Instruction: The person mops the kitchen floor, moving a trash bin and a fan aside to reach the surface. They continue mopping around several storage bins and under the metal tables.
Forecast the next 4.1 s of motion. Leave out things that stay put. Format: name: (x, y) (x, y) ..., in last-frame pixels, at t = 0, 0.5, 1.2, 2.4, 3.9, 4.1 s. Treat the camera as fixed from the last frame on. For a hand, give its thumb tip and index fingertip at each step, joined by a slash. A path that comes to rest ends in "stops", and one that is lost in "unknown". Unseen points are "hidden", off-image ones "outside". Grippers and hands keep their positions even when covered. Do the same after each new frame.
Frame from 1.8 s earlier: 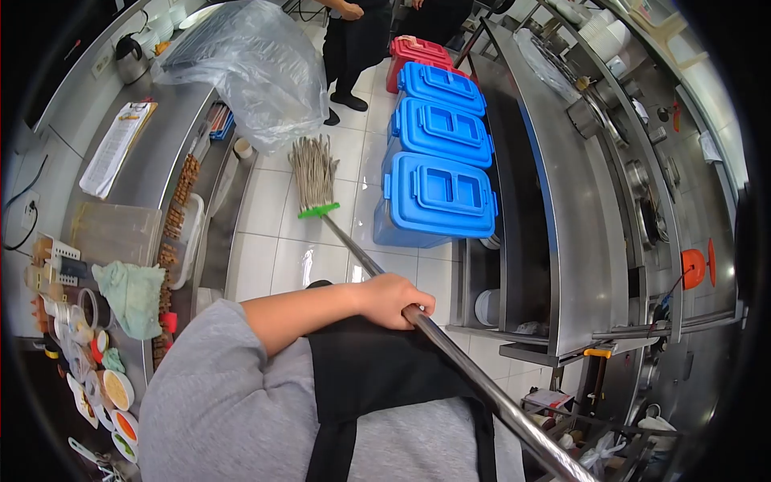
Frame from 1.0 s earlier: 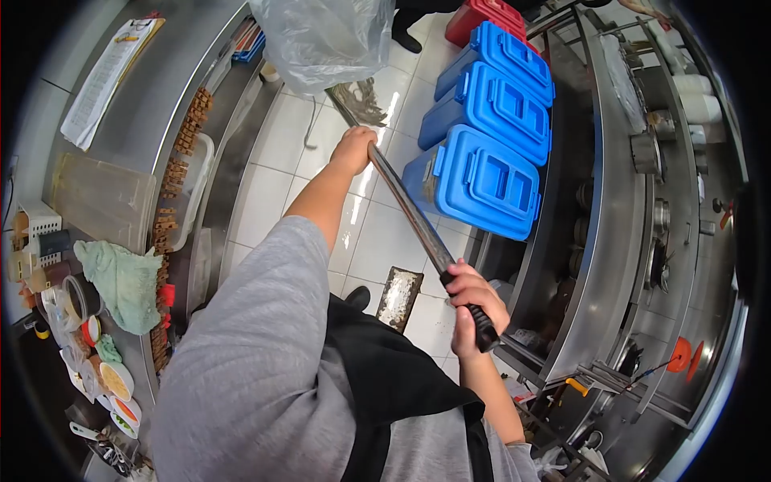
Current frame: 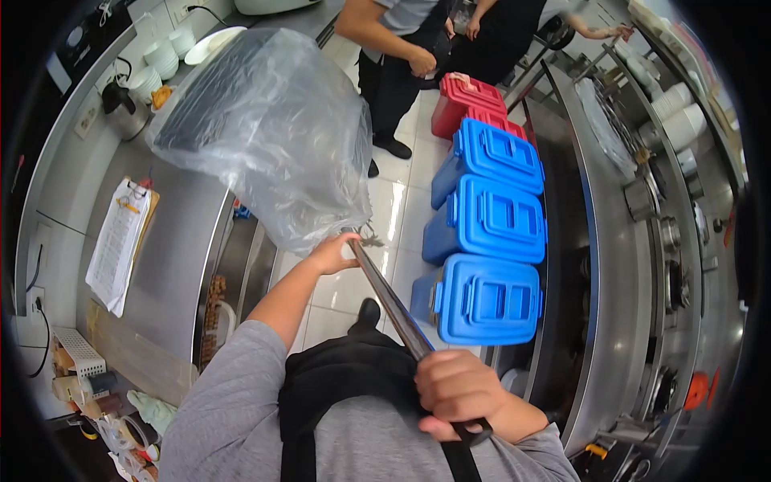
string mop with metal handle: (371, 275) (391, 83) (389, 13) outside outside outside
large clear plastic bag: (275, 130) (285, 50) outside (179, 96) stops
left hand: (360, 257)/(355, 242) (299, 101)/(312, 98) (332, 29)/(340, 8) (456, 40)/(443, 40) (396, 17)/(388, 14) (400, 11)/(392, 9)
right hand: (416, 413)/(439, 411) (464, 144)/(480, 143) (477, 10)/(486, 20) outside/(637, 5) outside outside

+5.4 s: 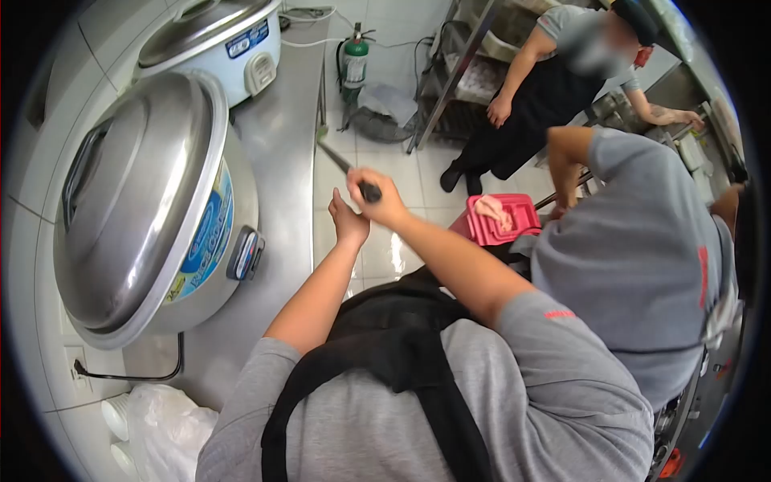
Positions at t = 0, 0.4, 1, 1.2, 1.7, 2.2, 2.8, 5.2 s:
string mop with metal handle: (341, 163) (360, 159) (402, 90) (371, 87) (433, 82) (400, 65) (443, 81) (448, 135)
left hand: (364, 198)/(334, 186) (370, 184)/(344, 152) (384, 111)/(377, 113) (347, 102)/(350, 100) (466, 112)/(479, 111) (382, 107)/(384, 103) (465, 116)/(462, 111) (446, 152)/(438, 150)
right hand: (352, 183)/(355, 182) (409, 204)/(402, 193) (452, 82)/(462, 82) (409, 91)/(412, 87) (560, 68)/(562, 72) (488, 32)/(490, 39) (566, 68)/(569, 77) (594, 106)/(597, 113)

